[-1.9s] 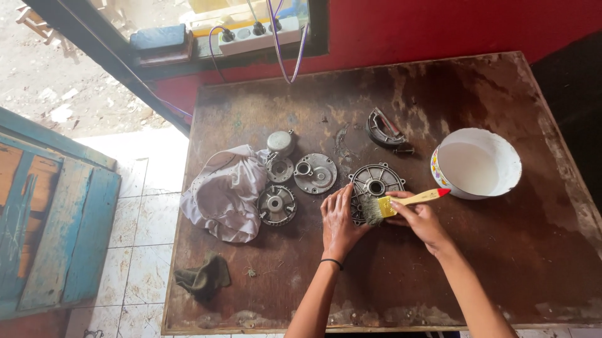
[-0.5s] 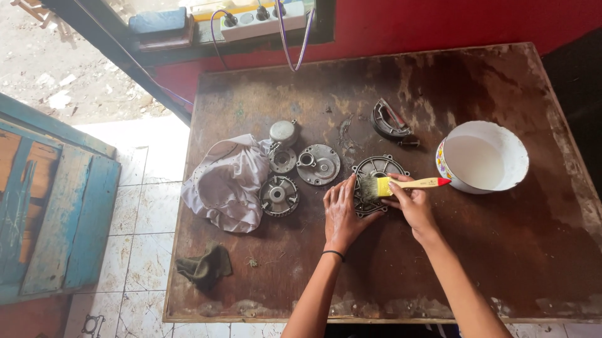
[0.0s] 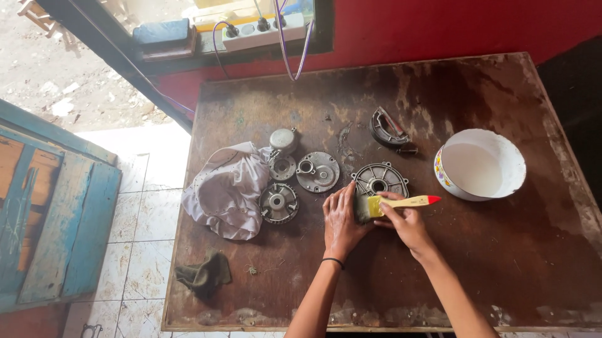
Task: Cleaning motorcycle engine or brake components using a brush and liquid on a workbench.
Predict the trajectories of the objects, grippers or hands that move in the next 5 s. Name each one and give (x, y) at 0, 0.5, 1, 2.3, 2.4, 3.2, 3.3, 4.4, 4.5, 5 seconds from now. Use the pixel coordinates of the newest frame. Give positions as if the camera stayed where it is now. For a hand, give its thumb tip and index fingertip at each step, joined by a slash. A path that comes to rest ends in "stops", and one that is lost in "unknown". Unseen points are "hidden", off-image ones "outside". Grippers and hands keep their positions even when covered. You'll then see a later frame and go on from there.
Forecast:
yellow paintbrush with red-tipped handle: (395, 204) (411, 196) (401, 203) (407, 200) (405, 202) (413, 194) (413, 199) (404, 201) (410, 193) (409, 195)
right hand: (387, 201)/(383, 190) (399, 199)/(394, 189) (401, 197)/(397, 188) (399, 197)/(394, 188) (396, 200)/(390, 192) (402, 195)/(396, 187) (402, 195)/(397, 187) (397, 198)/(391, 189) (400, 197)/(394, 188) (401, 192)/(396, 183)

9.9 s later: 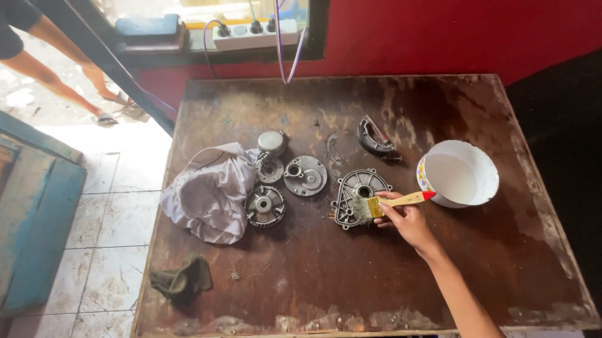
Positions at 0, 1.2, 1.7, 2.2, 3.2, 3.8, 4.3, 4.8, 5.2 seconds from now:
yellow paintbrush with red-tipped handle: (392, 203) (394, 208) (410, 197) (392, 213) (397, 190) (389, 186) (367, 199) (372, 195) (384, 214)
right hand: (383, 203)/(378, 193) (389, 202)/(386, 192) (397, 200)/(392, 191) (382, 215)/(377, 207) (379, 196)/(375, 186) (371, 192)/(367, 183) (356, 200)/(352, 193) (367, 191)/(363, 184) (374, 215)/(367, 207)

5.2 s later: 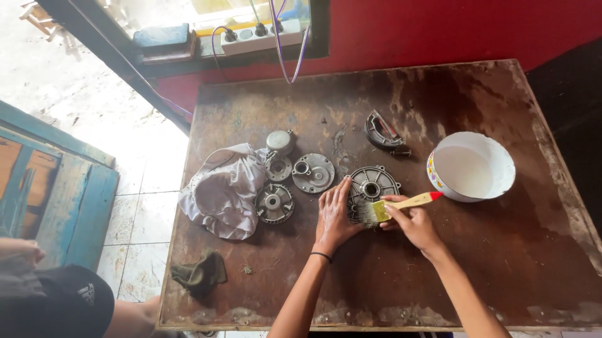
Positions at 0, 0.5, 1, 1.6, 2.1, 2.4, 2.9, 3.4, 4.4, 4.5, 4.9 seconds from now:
yellow paintbrush with red-tipped handle: (398, 206) (413, 207) (428, 193) (427, 192) (408, 198) (406, 198) (416, 185) (370, 216) (362, 225) (363, 217) (374, 191)
left hand: (364, 223)/(346, 175) (372, 224)/(346, 178) (372, 225)/(347, 179) (372, 225)/(347, 179) (365, 224)/(349, 178) (367, 221)/(348, 177) (372, 220)/(347, 176) (368, 222)/(349, 175) (358, 222)/(336, 197) stops
right hand: (387, 206)/(381, 198) (409, 201)/(404, 193) (414, 196)/(409, 188) (411, 196)/(405, 191) (395, 206)/(388, 203) (395, 201)/(389, 197) (406, 181)/(404, 173) (368, 212)/(363, 198) (362, 217)/(355, 205) (365, 215)/(359, 203) (367, 193)/(361, 184)

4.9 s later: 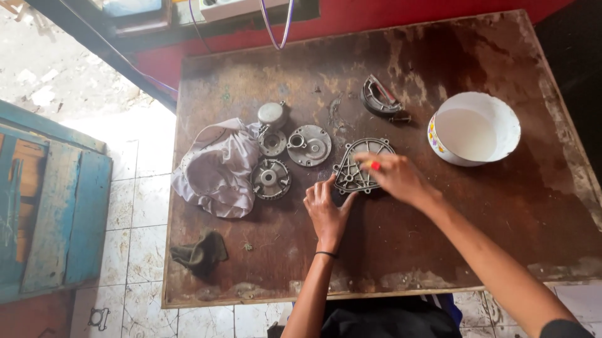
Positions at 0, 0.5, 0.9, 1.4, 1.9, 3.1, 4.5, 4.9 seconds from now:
yellow paintbrush with red-tipped handle: (369, 162) (358, 164) (348, 184) (356, 179) (368, 143) (345, 198) (362, 163) (357, 173)
right hand: (362, 166)/(355, 157) (356, 164)/(349, 155) (359, 167)/(344, 159) (355, 175)/(344, 164) (369, 158)/(355, 145) (359, 183)/(341, 174) (362, 162)/(359, 150) (357, 164)/(354, 155)

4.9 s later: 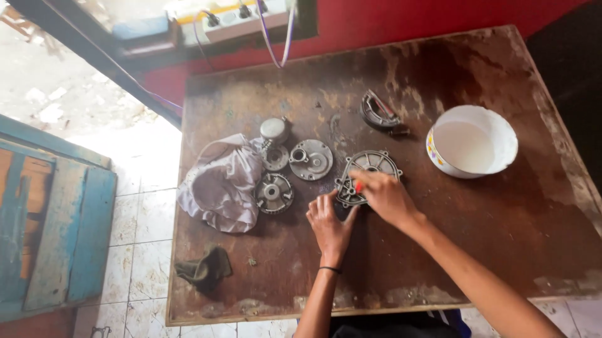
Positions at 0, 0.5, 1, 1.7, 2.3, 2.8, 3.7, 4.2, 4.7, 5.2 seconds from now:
yellow paintbrush with red-tipped handle: (360, 182) (345, 214) (366, 167) (371, 169) (356, 186) (356, 196) (398, 183) (396, 184) (384, 213) (373, 211)
right hand: (360, 174)/(357, 165) (349, 211)/(336, 200) (356, 183)/(349, 176) (356, 182)/(351, 172) (350, 191)/(344, 182) (358, 198)/(353, 188) (387, 187)/(381, 178) (398, 187)/(395, 177) (391, 209)/(380, 197) (375, 215)/(364, 202)

